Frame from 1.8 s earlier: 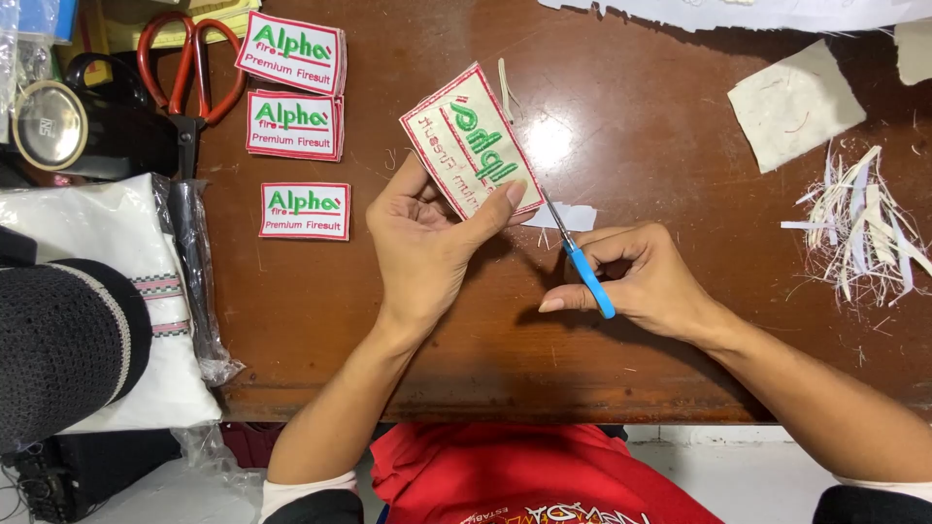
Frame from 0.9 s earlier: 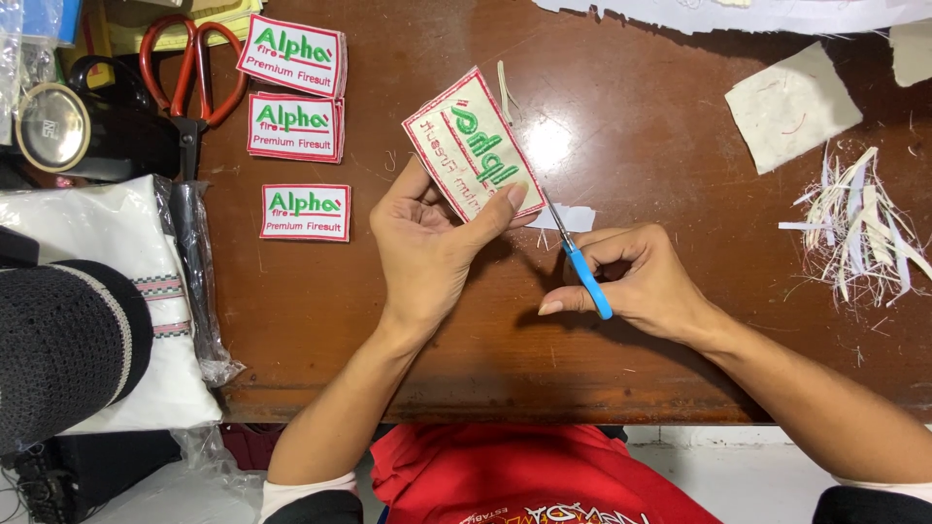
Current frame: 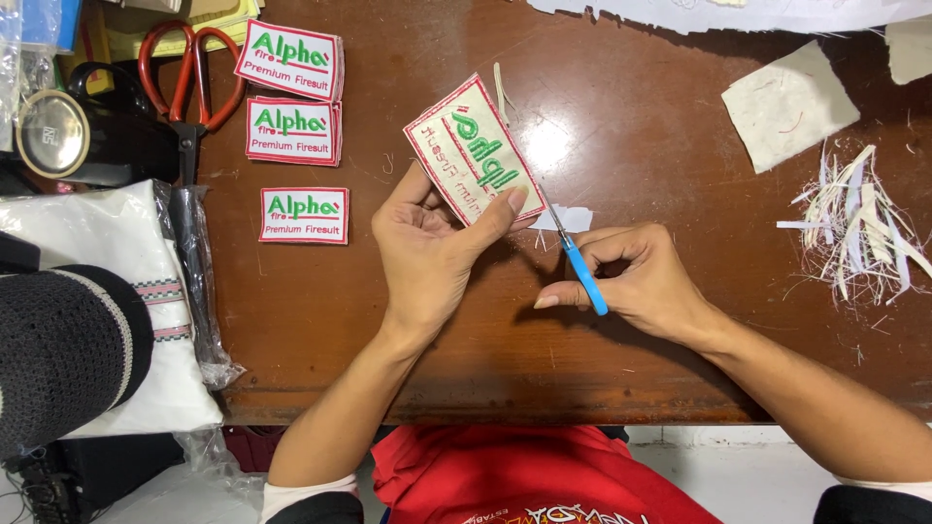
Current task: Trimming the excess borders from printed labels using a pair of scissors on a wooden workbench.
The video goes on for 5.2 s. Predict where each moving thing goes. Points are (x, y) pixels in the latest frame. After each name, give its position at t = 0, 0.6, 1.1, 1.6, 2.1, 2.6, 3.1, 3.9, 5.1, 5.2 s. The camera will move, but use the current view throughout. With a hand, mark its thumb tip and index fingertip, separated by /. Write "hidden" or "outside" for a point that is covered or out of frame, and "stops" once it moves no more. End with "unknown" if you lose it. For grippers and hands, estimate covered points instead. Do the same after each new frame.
embroidered Alpha label patch: (475, 153) (478, 155) (482, 157) (483, 155) (484, 156) (491, 160) (494, 163) (497, 166) (500, 186) (502, 187)
left hand: (517, 198)/(489, 160) (521, 199)/(497, 162) (526, 199)/(497, 161) (523, 197)/(492, 159) (524, 199)/(492, 161) (530, 203)/(497, 162) (530, 206)/(501, 164) (536, 208)/(503, 164) (526, 191)/(510, 176) (528, 193)/(511, 176)

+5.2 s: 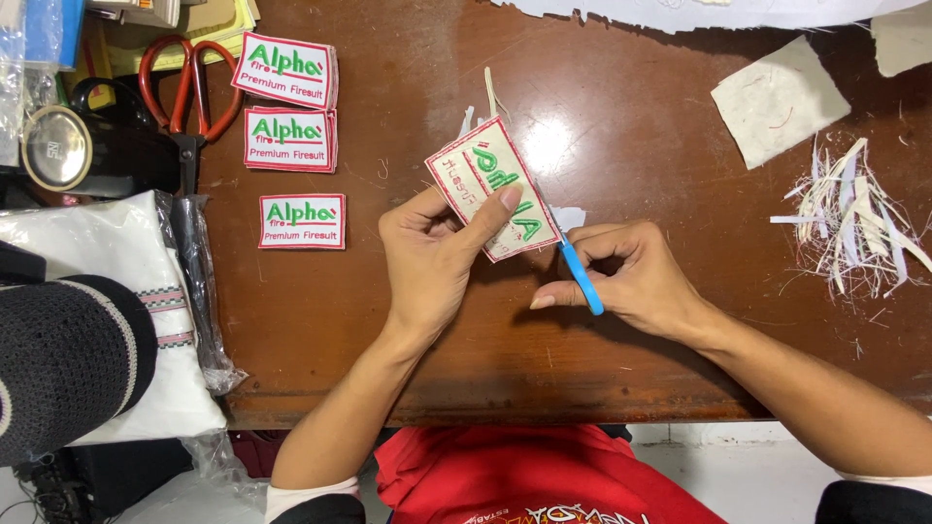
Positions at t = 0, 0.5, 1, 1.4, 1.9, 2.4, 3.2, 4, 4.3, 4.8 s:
embroidered Alpha label patch: (492, 189) (493, 190) (496, 192) (502, 197) (507, 201) (511, 202) (518, 209) (513, 206) stops
blue-handled scissors: (568, 249) (568, 250) (570, 251) (573, 249) (574, 246) (575, 246) (577, 241) (576, 245) (578, 238) (578, 231)
left hand: (518, 194)/(501, 178) (518, 196)/(501, 179) (523, 196)/(503, 180) (528, 201)/(506, 181) (535, 206)/(513, 184) (537, 207)/(515, 187) (547, 213)/(524, 190) (543, 209)/(521, 189) stops
right hand: (530, 299)/(582, 305) (529, 299)/(581, 305) (528, 298)/(580, 305) (531, 298)/(582, 306) (535, 288)/(583, 300) (534, 288)/(579, 299) (532, 280)/(578, 296) (530, 291)/(581, 298) (528, 280)/(576, 293) (534, 271)/(582, 284)

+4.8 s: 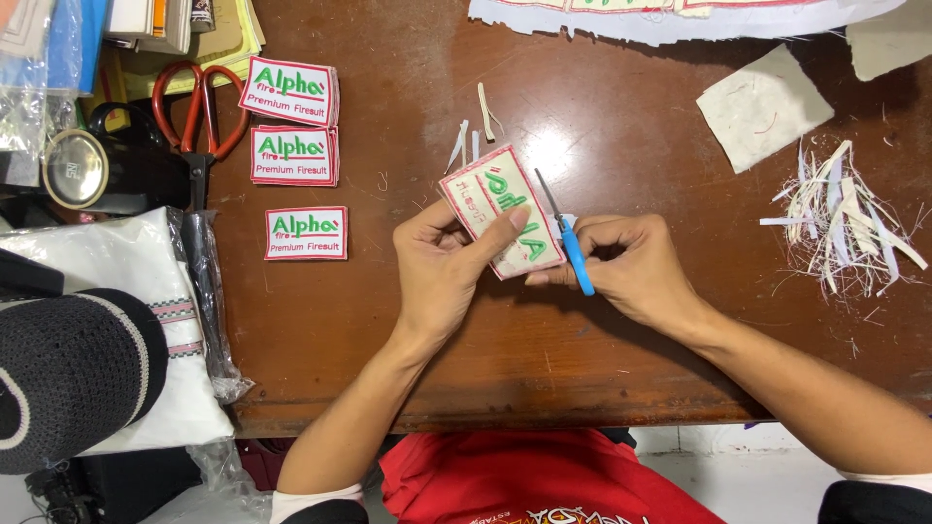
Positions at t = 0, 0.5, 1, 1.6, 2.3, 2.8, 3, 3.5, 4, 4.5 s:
embroidered Alpha label patch: (502, 211) (507, 206) (531, 226) (527, 225) (526, 216) (516, 229) (511, 233) (523, 249) (523, 208) (512, 205)
blue-handled scissors: (568, 236) (642, 192) (636, 208) (634, 202) (619, 224) (604, 235) (598, 242) (633, 217) (618, 199) (648, 184)
left hand: (531, 217)/(508, 193) (523, 237)/(528, 212) (551, 259)/(561, 239) (545, 256)/(555, 235) (454, 189)/(449, 140) (508, 206)/(487, 172) (514, 206)/(500, 182) (535, 224)/(528, 200) (528, 258)/(547, 238) (519, 267)/(547, 255)
right hand: (526, 275)/(573, 287) (581, 222)/(597, 256) (576, 233)/(591, 257) (572, 233)/(580, 241) (558, 254)/(583, 267) (548, 261)/(565, 261) (543, 269)/(566, 276) (563, 242)/(588, 260) (557, 234)/(581, 251) (578, 219)/(592, 224)

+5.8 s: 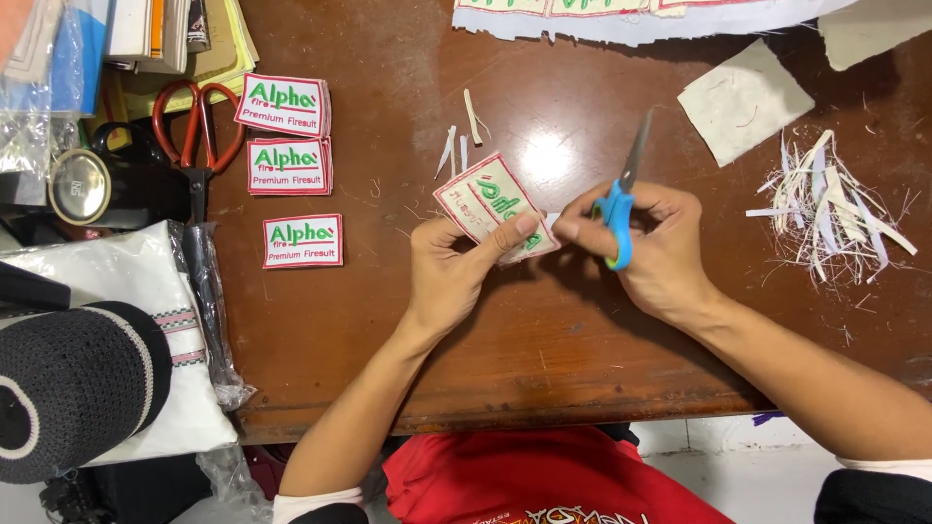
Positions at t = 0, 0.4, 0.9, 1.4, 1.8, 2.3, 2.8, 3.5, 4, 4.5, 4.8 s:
embroidered Alpha label patch: (497, 210) (507, 215) (510, 234) (503, 232) (505, 238) (433, 186) (453, 186) stops
blue-handled scissors: (620, 196) (629, 187) (650, 180) (610, 214) (619, 186) (548, 252) stops
left hand: (544, 221)/(537, 216) (551, 223)/(549, 219) (527, 230)/(534, 206) (528, 250)/(541, 220) (522, 249)/(529, 221) (494, 205)/(467, 193) (498, 214)/(475, 196) stops
right hand: (549, 224)/(565, 215) (559, 210)/(575, 203) (574, 200)/(592, 198) (544, 252)/(578, 250) (555, 221)/(572, 227) (527, 303)/(556, 288) (530, 301)/(566, 294) stops

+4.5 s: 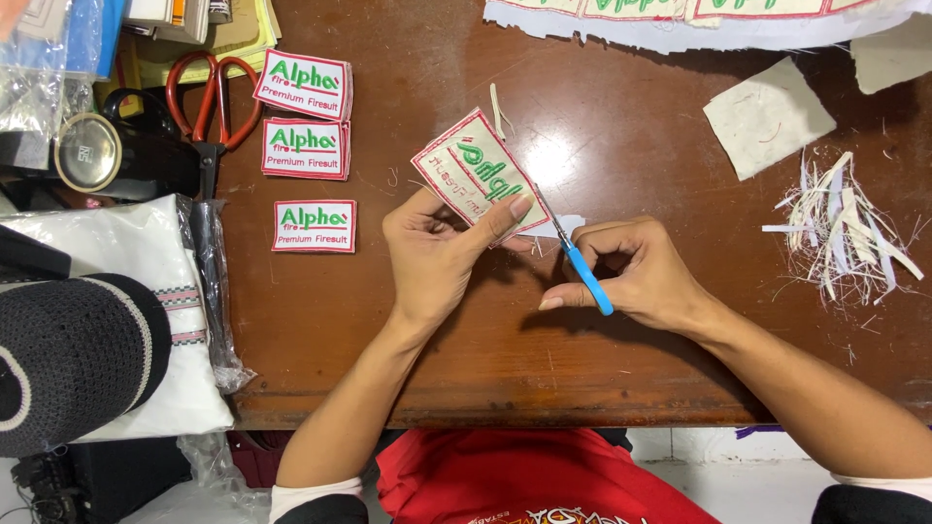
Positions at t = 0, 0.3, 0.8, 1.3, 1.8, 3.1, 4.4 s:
embroidered Alpha label patch: (481, 179) (483, 179) (483, 181) (483, 180) (490, 184) (493, 187) (505, 197)
left hand: (527, 204)/(503, 184) (529, 207)/(505, 185) (530, 210)/(505, 186) (531, 208)/(505, 184) (536, 213)/(510, 188) (524, 205)/(502, 187) (543, 215)/(519, 188)

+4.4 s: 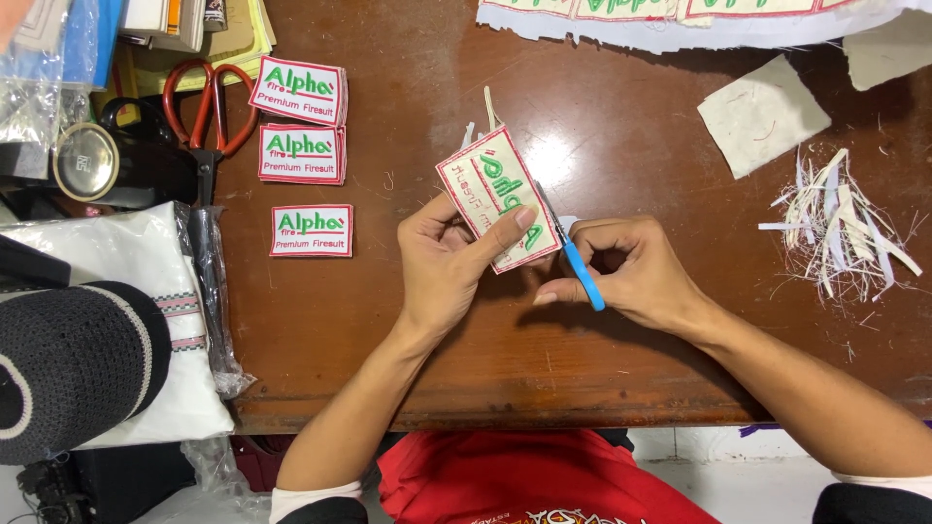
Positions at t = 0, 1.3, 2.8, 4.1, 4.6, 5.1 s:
embroidered Alpha label patch: (498, 199) (515, 210) (521, 218) (529, 230) (530, 234) (539, 206)
blue-handled scissors: (569, 246) (573, 236) (640, 191) (633, 191) (644, 177) (650, 183)
left hand: (537, 217)/(513, 190) (549, 229)/(530, 204) (531, 245)/(523, 195) (530, 251)/(528, 203) (531, 260)/(532, 213) (520, 216)/(545, 205)
right hand: (536, 296)/(587, 296) (537, 276)/(586, 283) (568, 237)/(608, 231) (578, 232)/(620, 232) (590, 215)/(625, 216) (581, 218)/(591, 204)

